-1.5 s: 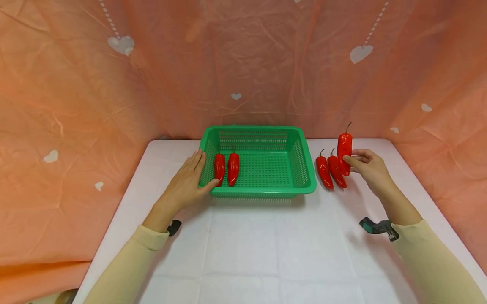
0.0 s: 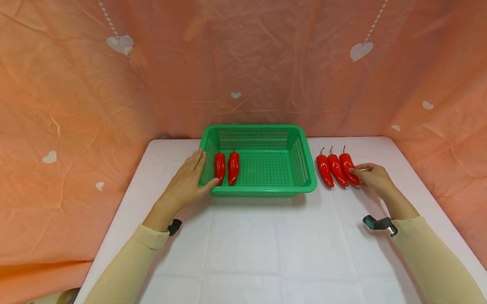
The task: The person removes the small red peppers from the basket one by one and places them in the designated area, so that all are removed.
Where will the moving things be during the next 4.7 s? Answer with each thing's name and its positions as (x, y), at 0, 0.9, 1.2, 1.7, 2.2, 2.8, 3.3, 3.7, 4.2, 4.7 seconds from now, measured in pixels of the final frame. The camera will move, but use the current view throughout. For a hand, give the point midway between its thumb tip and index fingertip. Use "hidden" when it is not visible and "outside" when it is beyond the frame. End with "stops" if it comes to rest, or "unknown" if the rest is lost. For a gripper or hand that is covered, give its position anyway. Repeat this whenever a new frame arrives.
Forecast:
right hand: (351, 169) (352, 170) (354, 169) (349, 157) (330, 150) (304, 148) (286, 149) (271, 149) (251, 150) (239, 150)

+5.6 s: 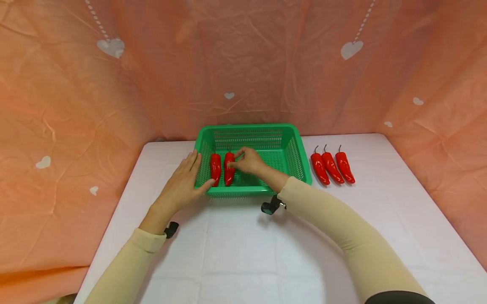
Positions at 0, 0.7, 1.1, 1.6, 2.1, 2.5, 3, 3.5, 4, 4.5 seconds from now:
right hand: (228, 162) (229, 163) (227, 164) (228, 167) (227, 171) (227, 174) (226, 174) (226, 171) (222, 169) unknown

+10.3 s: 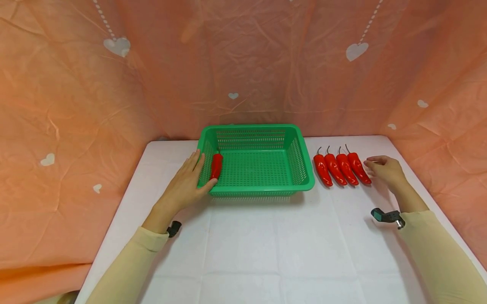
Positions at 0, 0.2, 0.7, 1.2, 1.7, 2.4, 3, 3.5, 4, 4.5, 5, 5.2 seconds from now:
right hand: (365, 160) (363, 152) (336, 143) (300, 144) (269, 149) (238, 152) (222, 153) (214, 156) (212, 157) stops

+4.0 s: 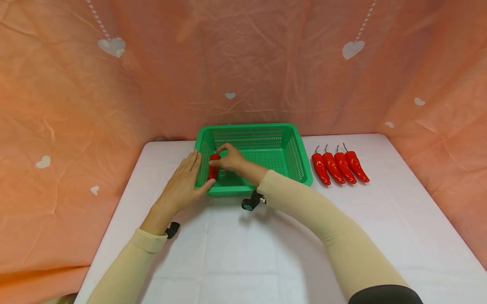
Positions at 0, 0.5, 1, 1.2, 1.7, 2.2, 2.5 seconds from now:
red pepper: (214, 168) (214, 168) (214, 167) (213, 166) (214, 163) (221, 151) hidden
right hand: (210, 158) (209, 160) (212, 162) (211, 160) (215, 158) (220, 147) unknown

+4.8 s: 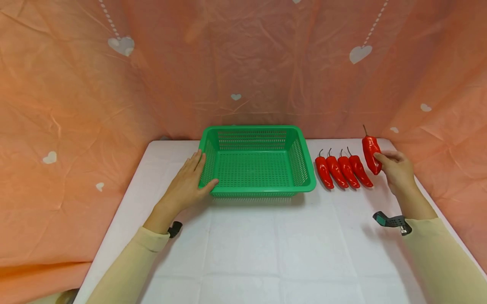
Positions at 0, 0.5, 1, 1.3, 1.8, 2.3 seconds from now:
red pepper: (371, 155) (374, 164) (372, 167) (371, 168) (371, 168) hidden
right hand: (373, 151) (376, 162) (373, 167) stops

